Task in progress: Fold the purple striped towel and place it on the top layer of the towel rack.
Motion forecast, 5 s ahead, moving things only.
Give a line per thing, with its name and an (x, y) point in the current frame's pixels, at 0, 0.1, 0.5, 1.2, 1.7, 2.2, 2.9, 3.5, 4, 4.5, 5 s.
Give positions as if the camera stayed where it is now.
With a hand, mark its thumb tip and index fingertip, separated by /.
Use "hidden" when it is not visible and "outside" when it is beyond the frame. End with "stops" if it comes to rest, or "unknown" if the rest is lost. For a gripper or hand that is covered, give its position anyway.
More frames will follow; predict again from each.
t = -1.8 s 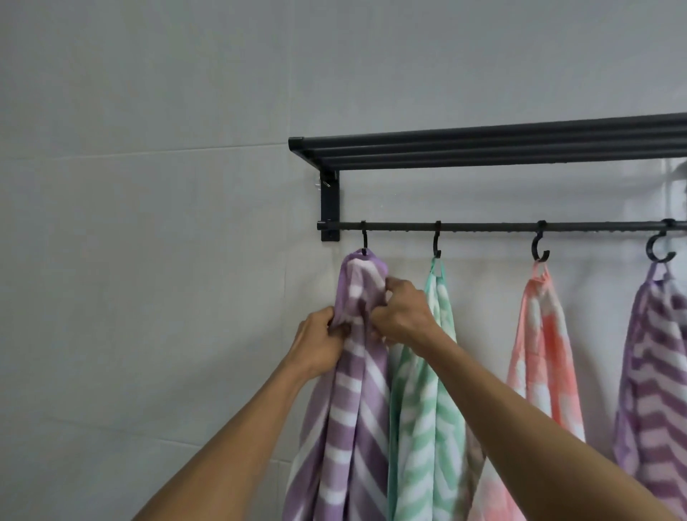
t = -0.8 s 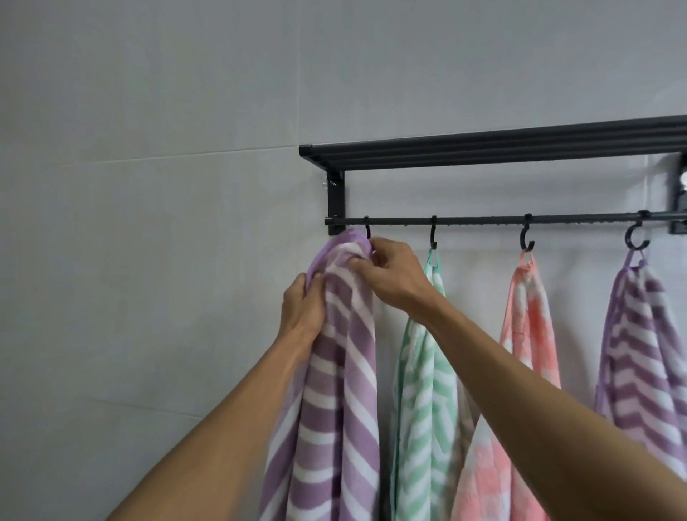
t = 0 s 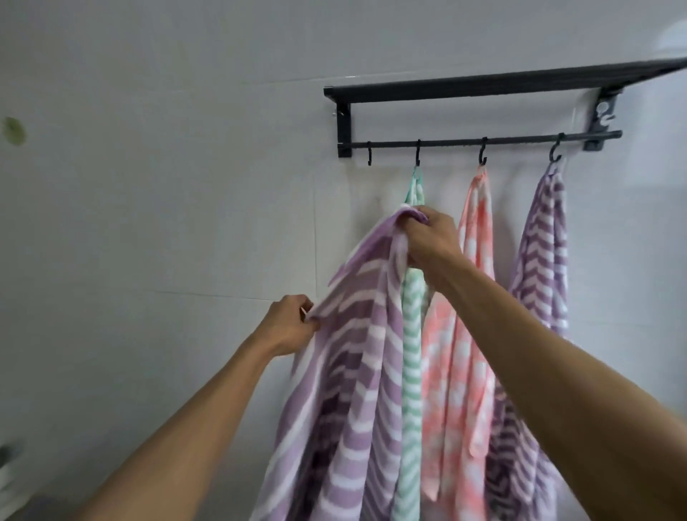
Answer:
purple striped towel: (343, 387) (351, 399) (412, 453) (567, 424) outside (678, 447) (615, 408) (536, 383) (488, 388) (495, 390) (477, 383)
left hand: (324, 319)/(313, 323) (323, 335)/(312, 351) (355, 246)/(371, 246) (567, 239)/(532, 221) outside/(656, 251) (599, 221)/(567, 251) (531, 264)/(527, 269) (475, 263)/(469, 261) (443, 263)/(447, 277) (483, 255)/(481, 259) (403, 242)/(401, 250)
right hand: (407, 225)/(395, 227) (426, 233)/(414, 229) (390, 307)/(430, 237) (642, 269)/(619, 284) (644, 245)/(620, 241) (667, 310)/(654, 284) (656, 262)/(660, 263) (549, 222)/(563, 251) (524, 231)/(526, 255) (542, 318)/(548, 306) (570, 296)/(566, 320)

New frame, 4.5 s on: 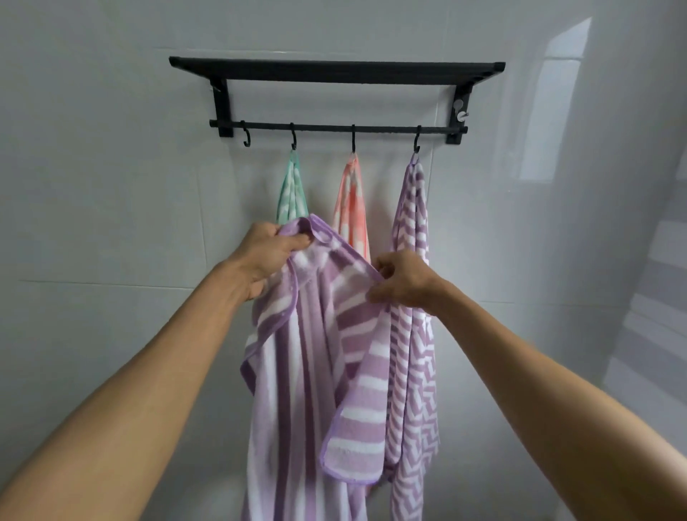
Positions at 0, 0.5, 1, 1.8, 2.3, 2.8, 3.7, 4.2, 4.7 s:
purple striped towel: (317, 371) (308, 365) (301, 373) (352, 374) (360, 380) (348, 389) (322, 384) (308, 374) (326, 364)
left hand: (313, 241)/(313, 245) (243, 228)/(240, 236) (274, 231)/(277, 242) (285, 298)/(285, 298) (271, 256)/(275, 275) (291, 256)/(295, 265) (285, 264)/(291, 255) (228, 247)/(236, 245) (217, 204)/(215, 215)
right hand: (371, 300)/(374, 289) (401, 279)/(400, 301) (366, 266)/(342, 235) (362, 239)/(370, 248) (386, 241)/(385, 244) (331, 244)/(336, 255) (313, 258)/(334, 270) (389, 349)/(402, 325) (425, 231)/(421, 220)

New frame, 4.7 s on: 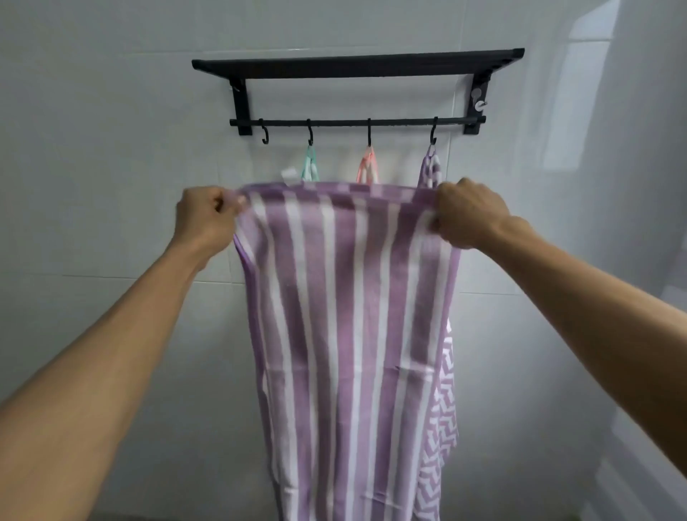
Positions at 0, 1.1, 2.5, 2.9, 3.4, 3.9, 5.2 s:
purple striped towel: (346, 349) (341, 350) (350, 361) (359, 355) (366, 363) (364, 390) (377, 396)
left hand: (242, 195)/(240, 206) (242, 204)/(242, 212) (247, 224)/(240, 228) (276, 263)/(269, 268) (288, 280)/(291, 284) (277, 279)/(284, 288) (292, 347)/(285, 348)
right hand: (444, 220)/(440, 209) (452, 215)/(442, 221) (447, 216)/(447, 219) (448, 241)/(452, 248) (441, 272)/(436, 290) (452, 278)/(431, 298) (457, 272)/(444, 274)

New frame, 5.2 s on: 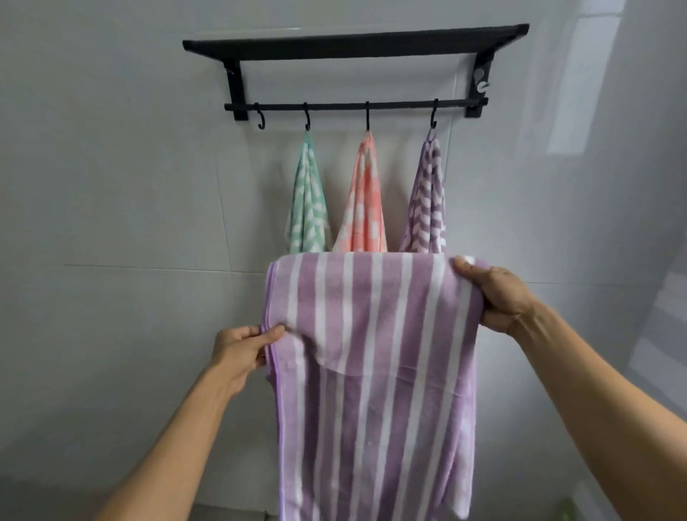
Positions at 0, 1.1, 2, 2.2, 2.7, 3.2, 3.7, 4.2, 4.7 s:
purple striped towel: (370, 387) (346, 412) (345, 408) (342, 403) (341, 413) (334, 415) (322, 404) (318, 432) (332, 407)
left hand: (286, 339)/(279, 340) (243, 328)/(236, 329) (245, 282)/(233, 273) (252, 279)/(244, 274) (258, 290)/(252, 285) (253, 315)/(242, 307) (249, 332)/(240, 346) (241, 326)/(247, 329) (235, 334)/(232, 332)
right hand: (452, 263)/(439, 266) (424, 318)/(422, 324) (418, 292)/(428, 294) (426, 288)/(433, 291) (427, 294)/(431, 291) (420, 306)/(427, 304) (409, 346)/(412, 355) (416, 329)/(407, 341) (412, 332)/(405, 336)

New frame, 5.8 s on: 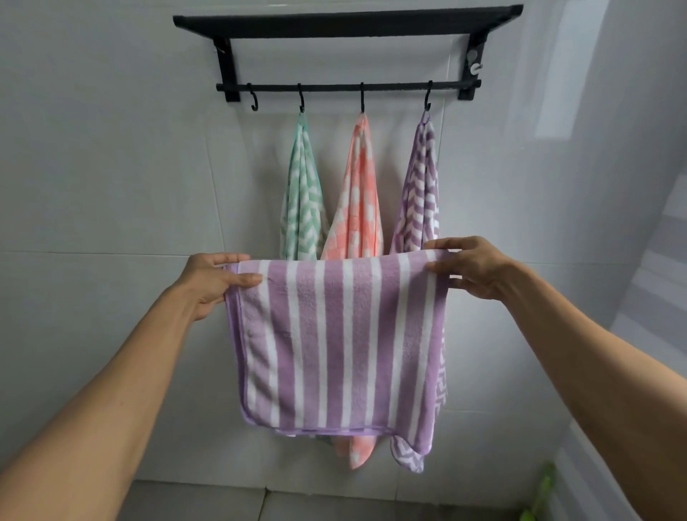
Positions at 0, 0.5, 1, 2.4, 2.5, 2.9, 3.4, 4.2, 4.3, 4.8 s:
purple striped towel: (338, 346) (334, 349) (324, 339) (304, 254) (306, 265) (304, 310) (274, 391) (275, 333) (273, 320) (252, 164)
left hand: (258, 284)/(250, 263) (261, 289)/(242, 280) (259, 294)/(246, 293) (173, 207)/(189, 212) (186, 225)/(199, 236) (194, 272)/(207, 288) (171, 341)/(196, 375) (157, 294)/(158, 287) (153, 277)/(152, 269) (104, 126)/(91, 91)
right hand: (426, 268)/(422, 251) (419, 277)/(418, 266) (398, 298)/(402, 296) (417, 225)/(410, 208) (416, 229)/(409, 224) (406, 273)/(400, 285) (342, 364)/(355, 370) (406, 322)/(373, 309) (408, 305)/(374, 296) (408, 145)/(401, 136)

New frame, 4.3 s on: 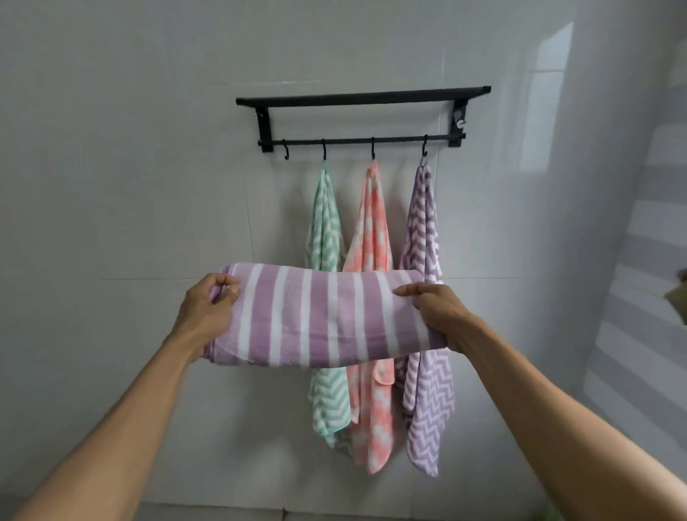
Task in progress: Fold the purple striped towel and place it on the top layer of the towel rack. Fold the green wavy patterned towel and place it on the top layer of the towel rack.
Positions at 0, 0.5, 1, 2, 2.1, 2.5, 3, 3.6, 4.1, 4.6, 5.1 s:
purple striped towel: (324, 317) (317, 214) (286, 85) (284, 85) (285, 88) (286, 90) stops
green wavy patterned towel: (325, 242) (325, 242) (325, 242) (325, 242) (325, 242) (325, 242) (325, 242) (325, 242) (325, 242) (311, 224) (307, 205)
left hand: (240, 288)/(239, 283) (228, 192)/(220, 172) (203, 61)/(196, 48) (225, 89)/(228, 89) (225, 95)/(229, 97) (227, 76)/(228, 86) (231, 54)/(234, 66) (284, 191)/(284, 198) (310, 224)/(310, 222) (326, 204)/(325, 208) (309, 174)/(312, 176)
right hand: (419, 304)/(395, 299) (414, 197)/(409, 190) (368, 59)/(362, 53) (348, 72)/(347, 77) (347, 78)/(345, 85) (346, 61)/(351, 74) (353, 70)/(360, 87) (384, 181)/(382, 184) (353, 211)/(354, 205) (333, 205)/(335, 197) (342, 183)/(339, 179)

